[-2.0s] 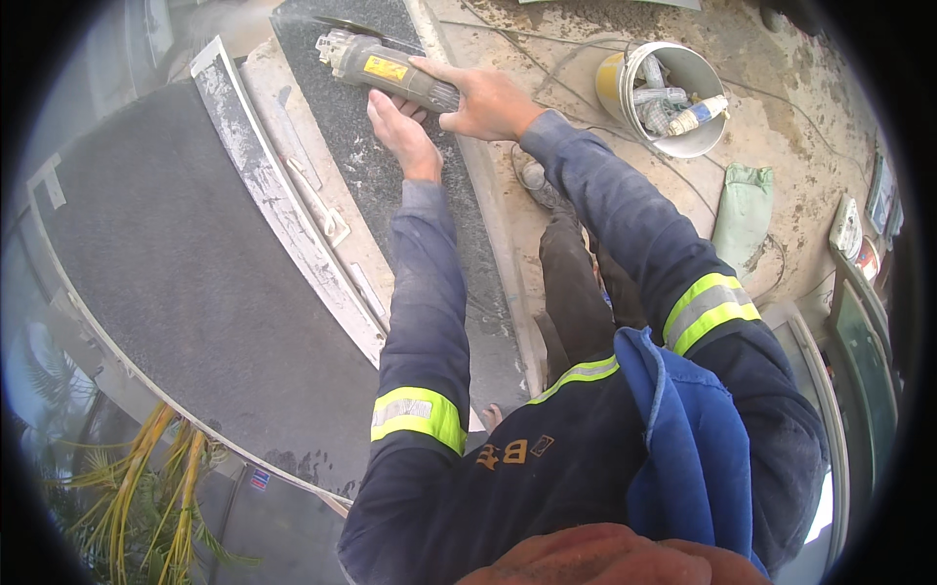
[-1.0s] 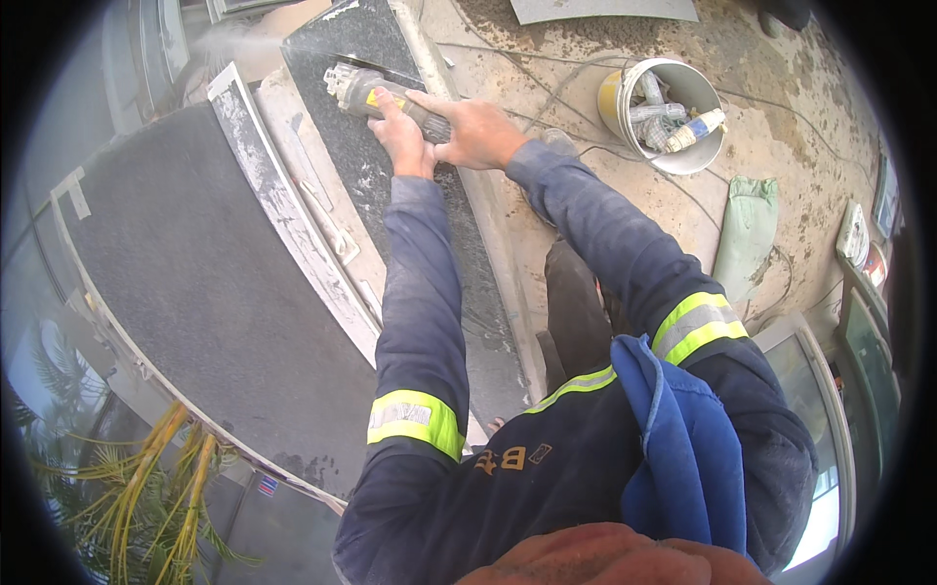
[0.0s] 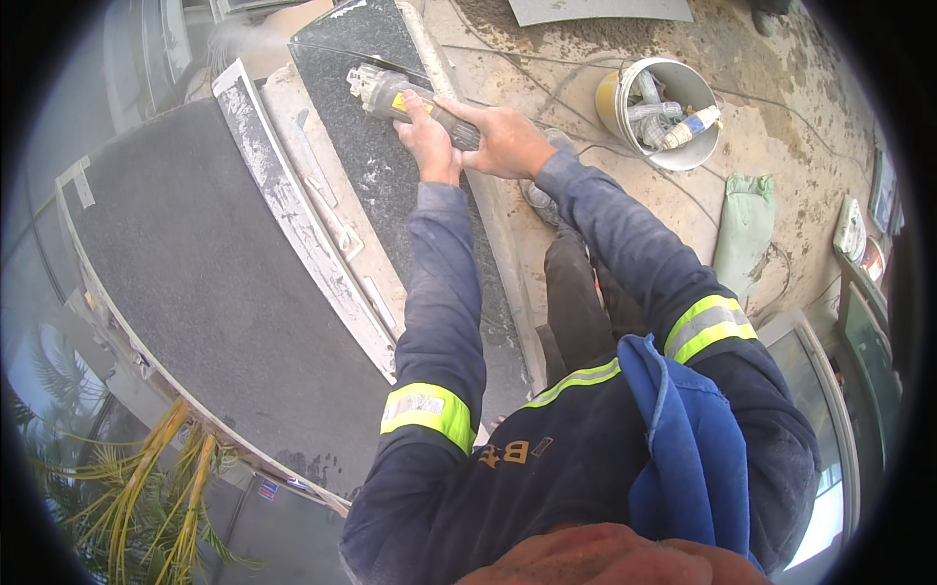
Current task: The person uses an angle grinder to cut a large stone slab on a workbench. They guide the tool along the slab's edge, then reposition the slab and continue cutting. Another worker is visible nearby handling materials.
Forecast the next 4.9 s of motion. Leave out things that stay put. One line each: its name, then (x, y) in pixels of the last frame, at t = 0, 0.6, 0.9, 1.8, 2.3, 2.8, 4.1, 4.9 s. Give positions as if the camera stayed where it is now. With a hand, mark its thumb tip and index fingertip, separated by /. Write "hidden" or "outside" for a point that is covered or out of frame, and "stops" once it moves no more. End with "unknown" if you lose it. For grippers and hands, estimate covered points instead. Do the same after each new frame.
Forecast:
grey angle grinder with yellow label: (406, 101) (397, 96) (412, 102) (416, 104) (402, 95) (412, 101) (425, 107) (428, 107)
left hand: (402, 93)/(406, 96) (392, 87)/(398, 92) (408, 94)/(410, 98) (412, 94)/(414, 99) (398, 87)/(402, 94) (410, 92)/(411, 98) (422, 99)/(421, 102) (425, 100)/(425, 104)
right hand: (458, 158)/(437, 101) (446, 151)/(427, 93) (466, 161)/(445, 101) (469, 160)/(448, 101) (451, 151)/(433, 94) (466, 157)/(445, 100) (478, 163)/(457, 104) (480, 165)/(462, 105)

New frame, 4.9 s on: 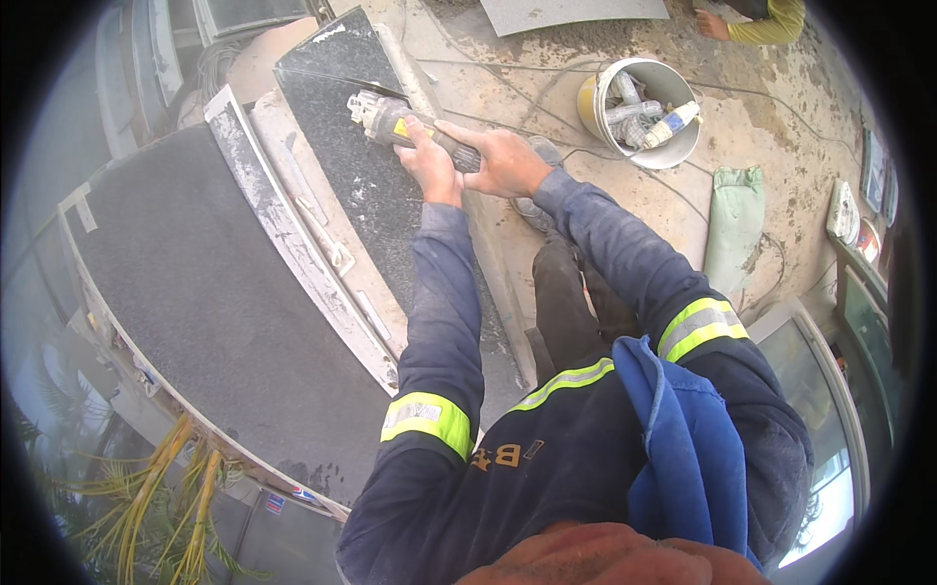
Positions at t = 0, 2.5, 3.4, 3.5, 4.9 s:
grey angle grinder with yellow label: (407, 126) (376, 215) (456, 408) (462, 423) (428, 423)
triangular grey stone offcut: (353, 45) (353, 45) (335, 9) (355, 26) (442, 0)
left hand: (404, 119)/(405, 122) (403, 207)/(396, 196) (440, 415)/(442, 392) (443, 426)/(447, 402) (402, 431)/(419, 405)
right hand: (458, 178)/(438, 122) (464, 276)/(419, 211) (373, 20)/(387, 9) (381, 34)/(396, 24) (470, 1)/(476, 6)

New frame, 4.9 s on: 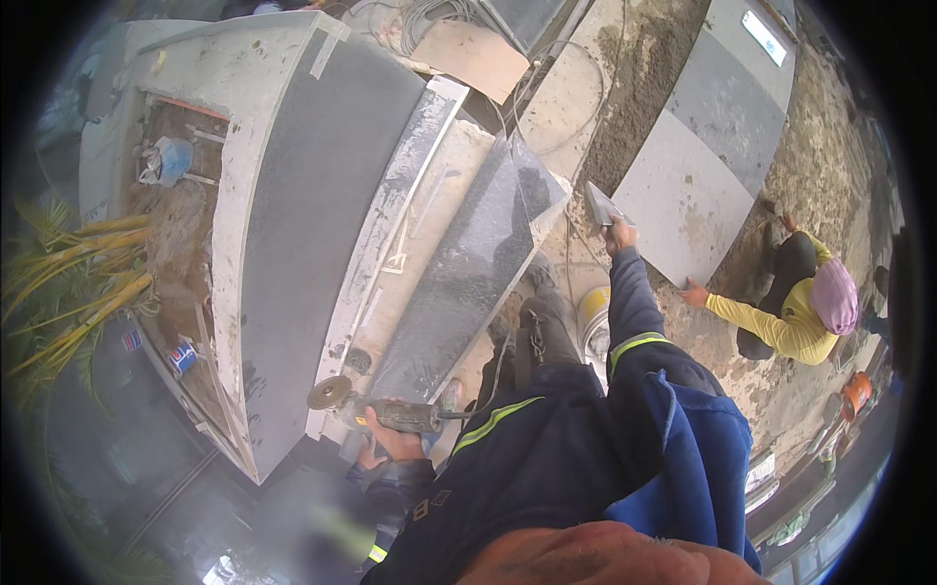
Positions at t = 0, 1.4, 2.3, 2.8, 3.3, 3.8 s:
grey angle grinder with yellow label: (384, 414) (391, 416) (370, 439) (358, 461) (360, 479) (364, 494)
left hand: (364, 408)/(384, 399) (385, 410)/(392, 404) (368, 437)/(366, 430) (356, 461)/(356, 451) (356, 481)/(356, 468) (354, 493)/(356, 481)
right hand: (611, 211)/(610, 214) (608, 284)/(621, 271) (397, 444)/(404, 440) (386, 471)/(386, 465) (377, 497)/(378, 490) (380, 510)/(380, 501)

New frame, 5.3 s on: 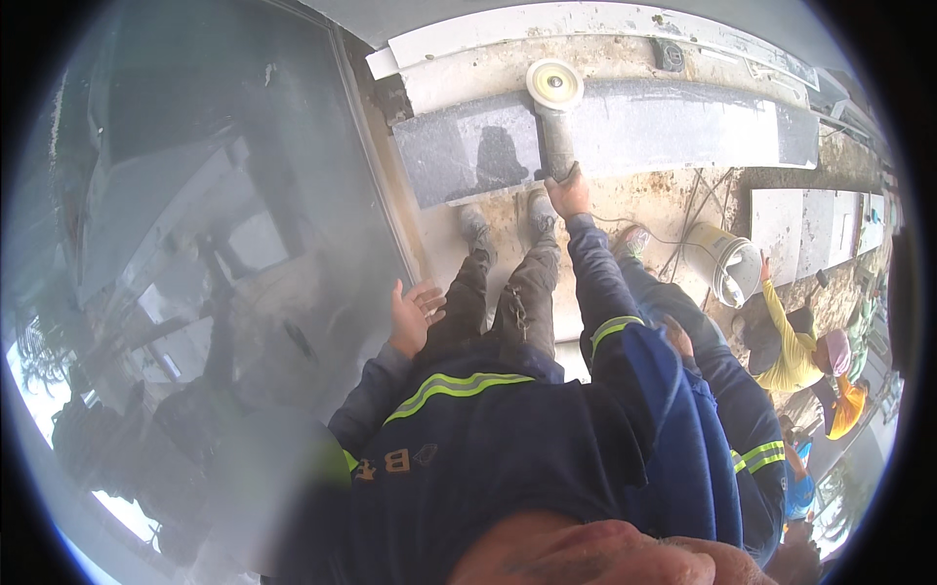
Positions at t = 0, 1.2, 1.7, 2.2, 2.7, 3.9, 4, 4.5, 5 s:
grey angle grinder with yellow label: (556, 135) (553, 133) (443, 195) (402, 183) (401, 183) (392, 166) stops
left hand: (398, 277)/(434, 278) (409, 258)/(426, 260) (410, 191)/(457, 185) (386, 175)/(406, 174) (383, 174)/(404, 171) (384, 165)/(397, 161) stops
right hand: (547, 178)/(573, 163) (540, 178)/(564, 170) (461, 254)/(463, 236) (436, 226)/(440, 192) (432, 221)/(440, 190) (423, 213)/(432, 190) stops

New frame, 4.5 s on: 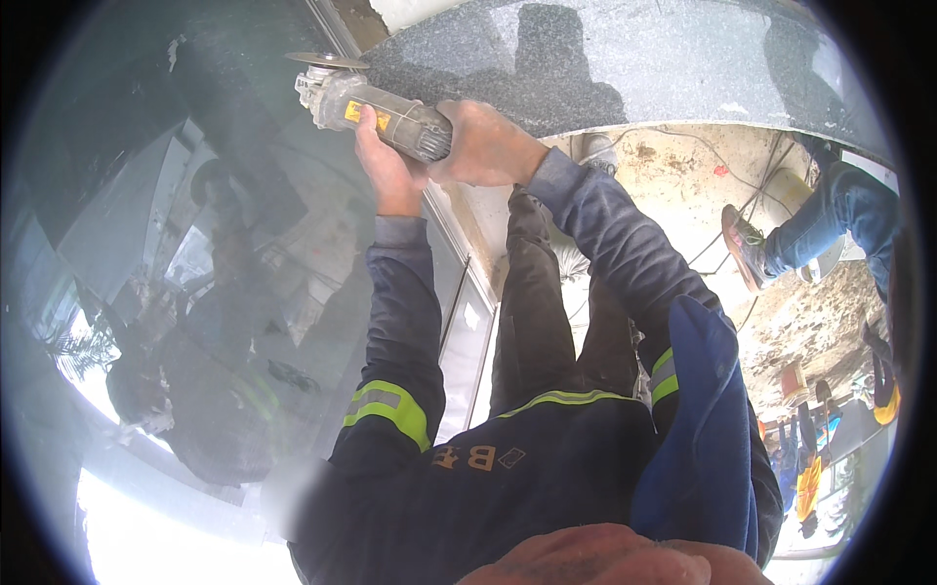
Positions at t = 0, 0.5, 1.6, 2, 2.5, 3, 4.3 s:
grey angle grinder with yellow label: (370, 108) (369, 110) (375, 115) (377, 119) (378, 123) (381, 123) (383, 133)
right hand: (424, 177)/(439, 133) (423, 180)/(438, 136) (430, 185)/(450, 148) (438, 178)/(452, 142) (443, 180)/(459, 147) (441, 185)/(459, 153) (448, 199)/(464, 165)

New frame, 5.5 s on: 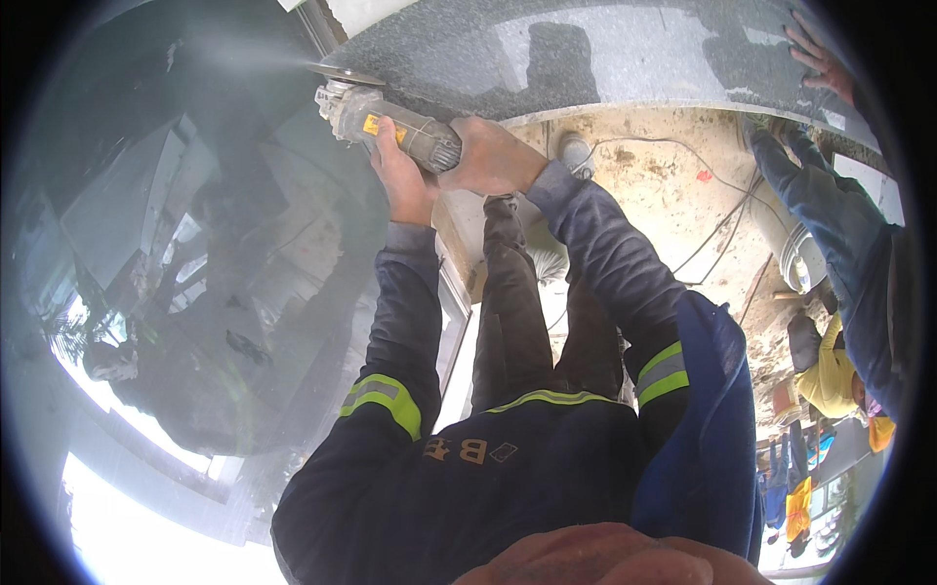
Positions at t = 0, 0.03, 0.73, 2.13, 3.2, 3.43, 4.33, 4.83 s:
grey angle grinder with yellow label: (388, 124) (389, 126) (391, 126) (397, 132) (401, 136) stops
left hand: (381, 121)/(401, 112) (381, 122)/(401, 113) (380, 124)/(402, 115) (388, 130)/(408, 119) (394, 134)/(408, 124) stops
right hand: (440, 182)/(457, 152) (440, 182)/(456, 153) (447, 184)/(460, 160) (451, 190)/(449, 158) (460, 198)/(467, 161) (456, 199)/(473, 167) (462, 205)/(478, 168) (461, 202)/(479, 172)

